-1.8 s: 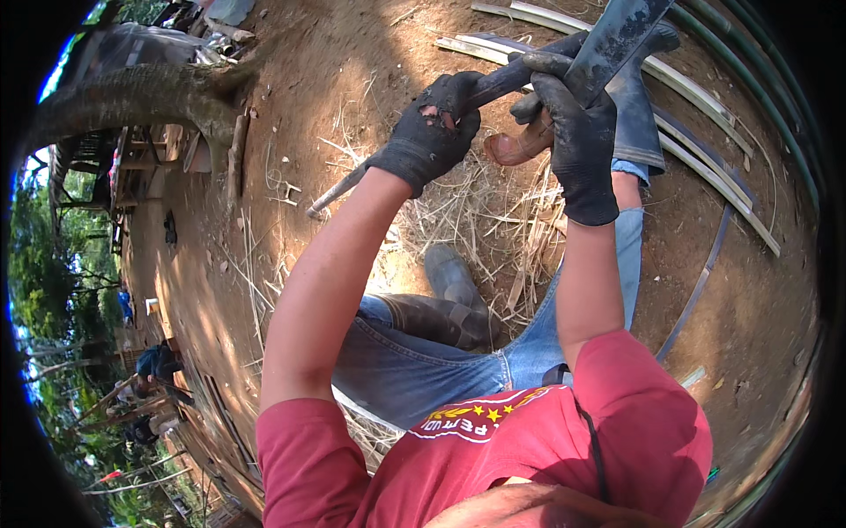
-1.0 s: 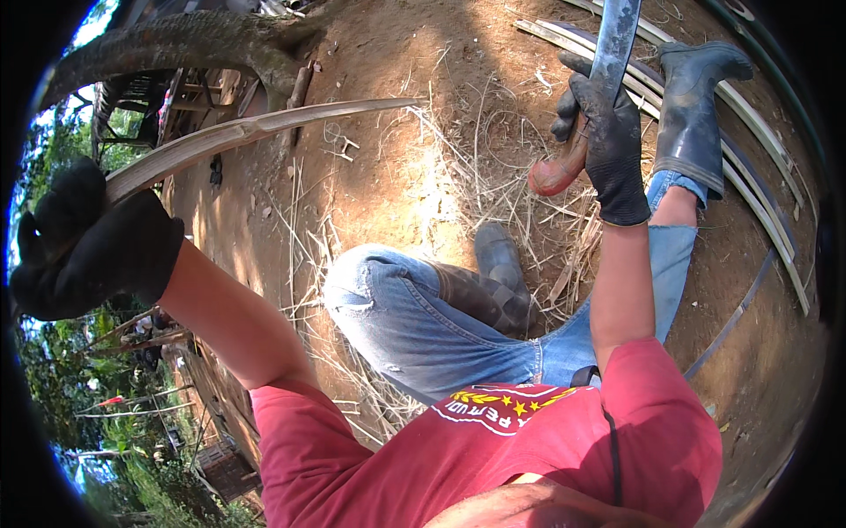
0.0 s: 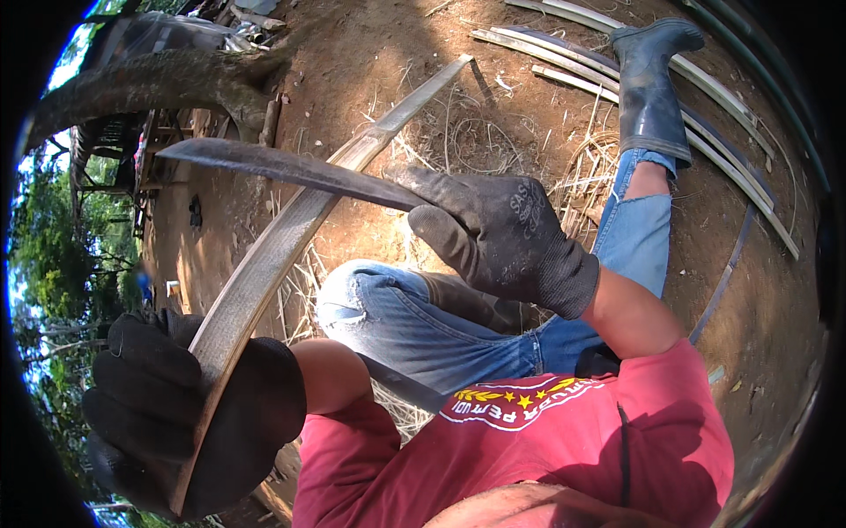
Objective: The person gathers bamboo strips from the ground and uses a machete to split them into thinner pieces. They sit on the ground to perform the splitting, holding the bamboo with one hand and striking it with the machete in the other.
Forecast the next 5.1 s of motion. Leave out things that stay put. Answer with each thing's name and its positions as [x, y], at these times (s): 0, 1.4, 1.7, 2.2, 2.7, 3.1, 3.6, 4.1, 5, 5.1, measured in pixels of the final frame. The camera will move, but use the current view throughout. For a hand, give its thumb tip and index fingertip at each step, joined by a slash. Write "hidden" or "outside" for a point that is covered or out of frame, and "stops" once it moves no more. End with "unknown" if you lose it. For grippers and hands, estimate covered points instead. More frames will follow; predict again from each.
machete with reddish wooden handle: [370, 189] [358, 183] [396, 149] [385, 155] [362, 209] [368, 169] [350, 193] [251, 354] [446, 106] [421, 134]
long flat bamboo strip: [324, 191] [345, 154] [352, 155] [341, 160] [340, 151] [336, 161] [321, 190] [293, 198] [308, 224] [311, 237]
left hand: [119, 443]/[145, 422] [166, 490]/[178, 445] [162, 484]/[180, 441] [147, 480]/[166, 435] [154, 480]/[171, 435] [159, 490]/[173, 443] [159, 498]/[180, 458] [131, 488]/[162, 457] [176, 468]/[126, 387] [197, 465]/[155, 380]
right hand: [418, 222]/[420, 184] [387, 220]/[430, 204] [405, 188]/[445, 181] [390, 205]/[433, 193] [405, 229]/[439, 205] [407, 190]/[442, 181] [373, 232]/[419, 215] [307, 412]/[313, 295] [449, 115]/[437, 148] [431, 124]/[423, 161]

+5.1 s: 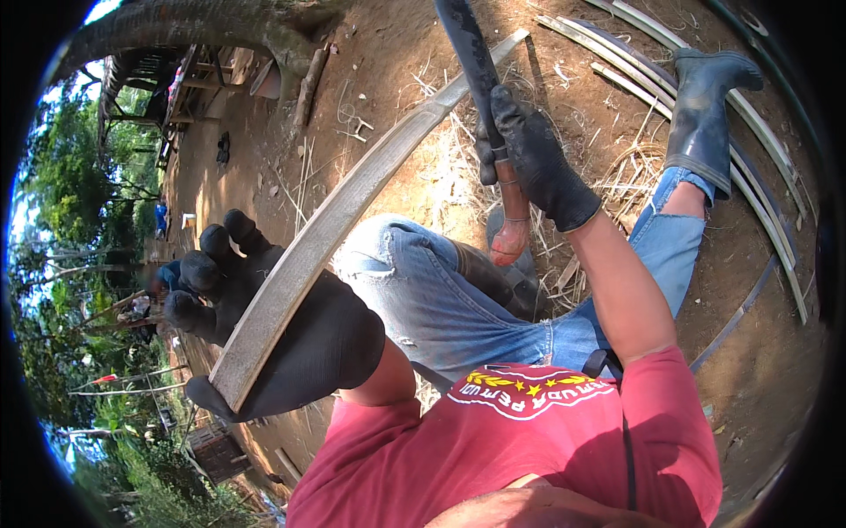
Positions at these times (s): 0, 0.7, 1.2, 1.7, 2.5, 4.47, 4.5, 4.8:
machete with reddish wooden handle: [486, 100] [463, 128] [471, 151] [499, 138] [412, 230] [486, 181] [480, 183] [497, 190]
long flat bamboo strip: [370, 172] [372, 218] [425, 250] [459, 216] [450, 236] [468, 279] [461, 282] [479, 278]
left hand: [194, 399]/[167, 299] [230, 383]/[263, 316] [273, 435]/[334, 355] [285, 418]/[343, 335] [294, 408]/[349, 329] [304, 407]/[367, 326] [304, 407]/[365, 324] [327, 406]/[374, 313]
right hand: [499, 93]/[482, 127] [446, 127]/[458, 173] [479, 150]/[488, 199] [495, 139]/[500, 193] [448, 222]/[452, 252] [497, 187]/[494, 242] [496, 192]/[493, 246] [510, 202]/[497, 249]

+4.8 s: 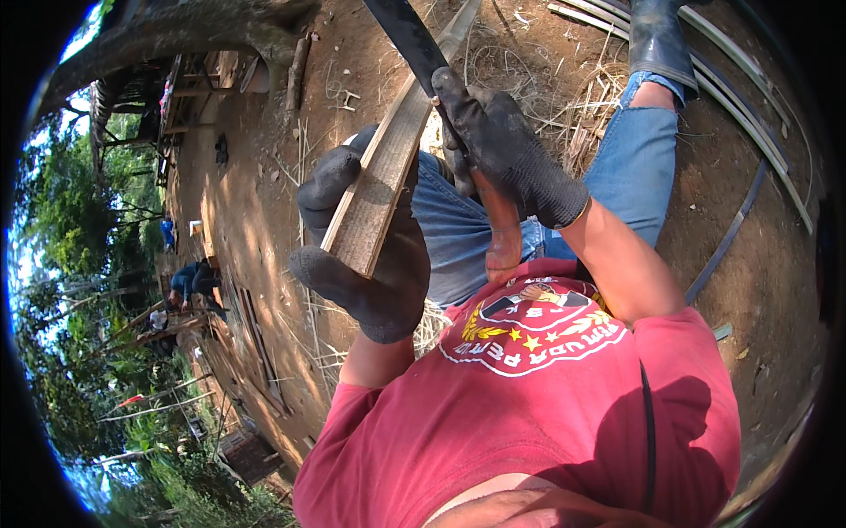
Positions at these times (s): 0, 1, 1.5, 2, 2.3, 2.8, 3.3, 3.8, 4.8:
machete with reddish wooden handle: [432, 77] [378, 87] [352, 135] [416, 71] [456, 35] [398, 84] [420, 55] [424, 74] [370, 109]
long flat bamboo strip: [407, 116] [359, 123] [359, 127] [393, 118] [397, 96] [371, 109] [379, 106] [393, 118] [401, 86]
left hand: [286, 253]/[325, 161] [249, 248]/[283, 178] [252, 255]/[288, 181] [268, 266]/[315, 185] [267, 253]/[306, 175] [239, 271]/[277, 185] [247, 267]/[290, 177] [265, 271]/[323, 179] [257, 231]/[304, 154]
right hand: [440, 78]/[449, 134] [382, 96]/[406, 145] [363, 126]/[384, 177] [428, 72]/[440, 125] [453, 28]/[456, 71] [413, 83]/[425, 124] [412, 77]/[423, 128] [435, 79]/[441, 130] [384, 111]/[395, 165]

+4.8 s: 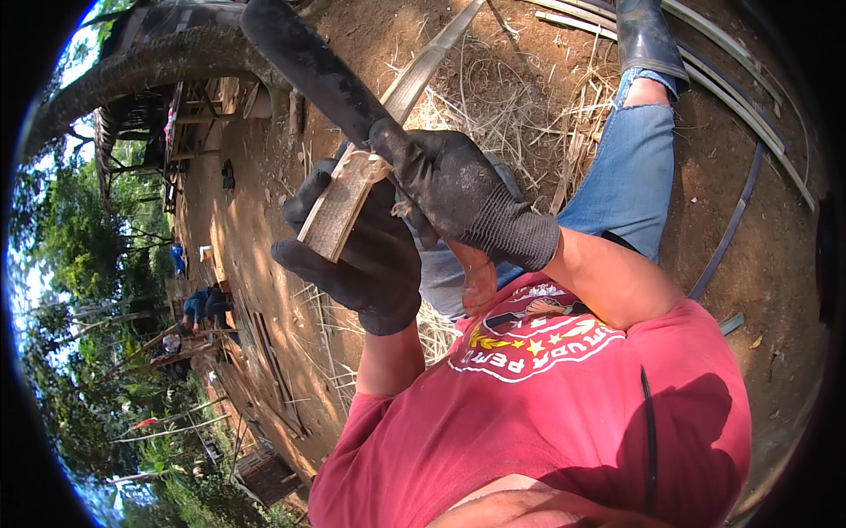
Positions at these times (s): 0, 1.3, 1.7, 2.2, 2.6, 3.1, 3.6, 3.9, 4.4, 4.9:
machete with reddish wooden handle: [370, 129] [400, 101] [367, 127] [358, 147] [370, 115] [376, 122] [353, 150] [338, 175] [342, 176] [485, 59]
long flat bamboo strip: [397, 106] [413, 88] [390, 99] [380, 97] [388, 93] [399, 88] [390, 105] [388, 109] [384, 112] [370, 125]
left hand: [269, 249]/[310, 175] [287, 214]/[340, 141] [274, 210]/[316, 144] [259, 203]/[306, 132] [264, 211]/[309, 143] [264, 219]/[315, 137] [277, 213]/[317, 150] [280, 204]/[316, 144] [282, 217]/[329, 153] [269, 212]/[311, 143]
right hand: [383, 130]/[397, 181] [419, 107]/[416, 169] [405, 135]/[390, 186] [381, 150]/[380, 202] [379, 109]/[397, 173] [376, 141]/[387, 189] [357, 167]/[363, 205] [354, 175]/[359, 196] [376, 167]/[367, 196] [485, 68]/[474, 104]

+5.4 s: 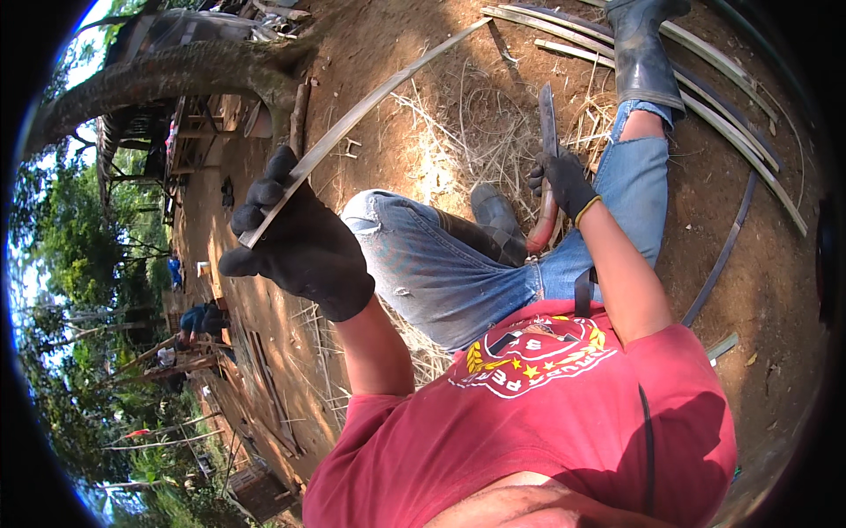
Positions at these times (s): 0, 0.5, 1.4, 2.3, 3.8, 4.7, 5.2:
machete with reddish wooden handle: [550, 153] [555, 144] [487, 90] [428, 106] [402, 102] [463, 75] [431, 88]
long flat bamboo strip: [346, 124] [326, 100] [306, 117] [357, 125] [373, 135] [380, 130] [377, 129]
left hand: [229, 273]/[253, 210] [212, 216]/[227, 169] [196, 208]/[223, 187] [206, 260]/[240, 253] [239, 275]/[258, 288] [231, 280]/[257, 285] [232, 275]/[263, 281]
right hand: [537, 159]/[535, 158] [540, 156]/[536, 149] [474, 105]/[467, 97] [429, 124]/[449, 128] [415, 111]/[440, 106] [467, 84]/[488, 98] [443, 94]/[469, 96]

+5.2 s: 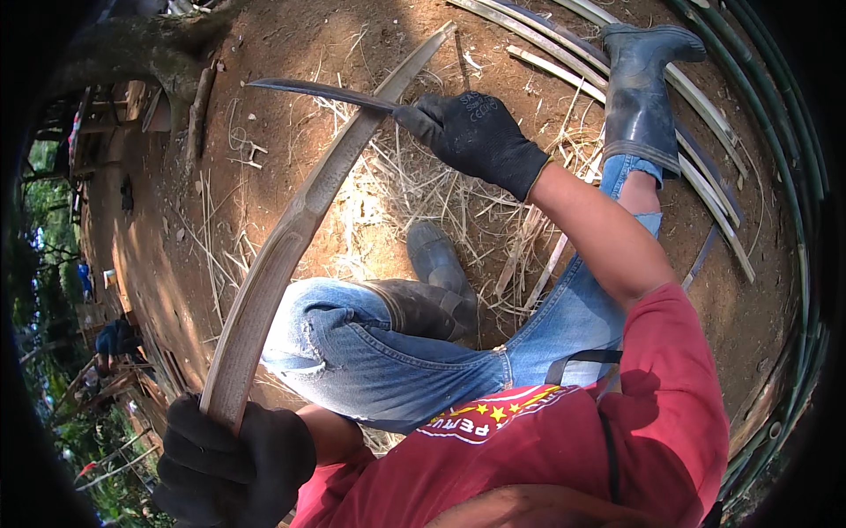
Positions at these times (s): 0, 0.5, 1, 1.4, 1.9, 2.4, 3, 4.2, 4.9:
machete with reddish wooden handle: [386, 107] [460, 73] [356, 135] [372, 125] [524, 70] [390, 107] [516, 64] [393, 107] [345, 163]
long flat bamboo strip: [312, 201] [313, 207] [316, 214] [316, 200] [319, 184] [344, 184] [331, 181] [335, 176] [327, 190]
left hand: [192, 520]/[224, 501] [184, 526]/[221, 513] outside outside/[237, 524] outside/[220, 500] [221, 483]/[288, 421] [199, 452]/[258, 407] [205, 455]/[255, 403] [199, 436]/[248, 404]
right hand: [406, 122]/[434, 121] [469, 83]/[481, 108] [368, 164]/[408, 156] [390, 143]/[423, 140] [525, 74]/[532, 110] [402, 127]/[435, 132] [523, 65]/[536, 89] [405, 126]/[430, 126] [360, 194]/[396, 176]

